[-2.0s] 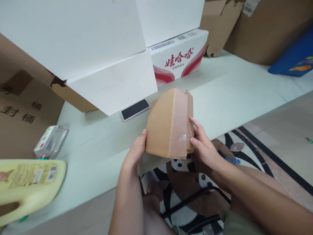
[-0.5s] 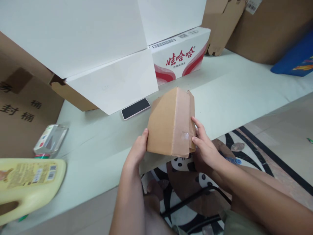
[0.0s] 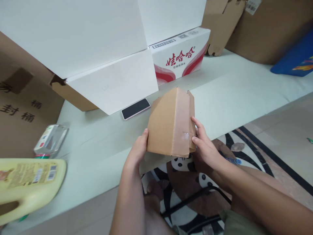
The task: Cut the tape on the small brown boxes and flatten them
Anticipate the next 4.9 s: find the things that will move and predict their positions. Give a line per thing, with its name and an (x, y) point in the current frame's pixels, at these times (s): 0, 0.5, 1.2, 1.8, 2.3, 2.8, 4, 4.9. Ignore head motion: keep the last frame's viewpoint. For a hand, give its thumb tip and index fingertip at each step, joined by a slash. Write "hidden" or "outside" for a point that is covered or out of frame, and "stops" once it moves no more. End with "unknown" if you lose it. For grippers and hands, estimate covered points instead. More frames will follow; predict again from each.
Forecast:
small brown cardboard box: (171, 123) (173, 122) (173, 118) (167, 121) (171, 121) (172, 121) (176, 130) (143, 117)
left hand: (148, 128)/(157, 135) (149, 127)/(159, 135) (157, 130)/(155, 123) (150, 127)/(156, 127) (144, 126)/(148, 121) (140, 125)/(148, 124) (141, 123)/(145, 120) (119, 125)/(115, 124)
right hand: (191, 135)/(190, 118) (193, 134)/(192, 117) (197, 144)/(189, 123) (191, 134)/(189, 123) (187, 136)/(192, 117) (184, 140)/(193, 116) (208, 122)/(204, 120) (195, 134)/(190, 124)

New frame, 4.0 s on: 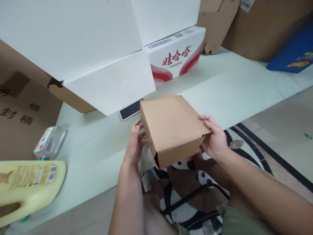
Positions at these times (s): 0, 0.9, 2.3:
small brown cardboard box: (172, 129) (140, 118) (130, 119)
white utility knife: hidden (190, 118) (172, 141)
left hand: (138, 123)/(142, 120) (116, 125)/(112, 125) (117, 126)/(101, 132)
right hand: (203, 121)/(199, 119) (192, 132)/(187, 123) (181, 143)/(177, 143)

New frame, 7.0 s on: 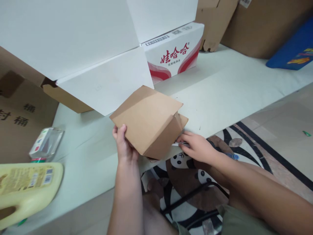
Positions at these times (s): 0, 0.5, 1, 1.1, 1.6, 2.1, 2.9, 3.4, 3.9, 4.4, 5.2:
small brown cardboard box: (149, 122) (150, 122) (151, 122) (154, 122) (163, 114) (154, 112) (154, 111) (152, 111) (145, 111) (150, 112) (150, 116)
white utility knife: (180, 144) (190, 124) (196, 118) stops
right hand: (182, 144)/(178, 145) (193, 126)/(192, 128) (183, 133)/(179, 131) (183, 134)/(178, 128) (185, 138)/(179, 120) (177, 145)/(171, 126) (176, 147)/(165, 133) (176, 150)/(164, 139) (179, 138)/(176, 121) (179, 136)/(173, 125) (180, 133)/(175, 122)

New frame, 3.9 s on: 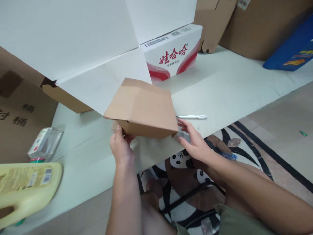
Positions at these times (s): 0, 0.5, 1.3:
small brown cardboard box: (144, 111) (149, 112) (149, 116)
left hand: (121, 125)/(124, 130) (131, 128)/(124, 124) (124, 136)/(123, 133)

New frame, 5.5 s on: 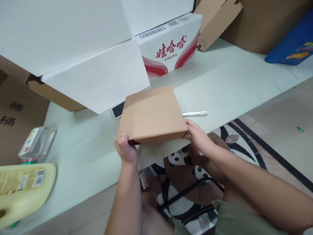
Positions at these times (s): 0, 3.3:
left hand: (122, 134)/(130, 133) (136, 154)/(132, 153)
right hand: (181, 126)/(181, 128) (192, 113)/(190, 122)

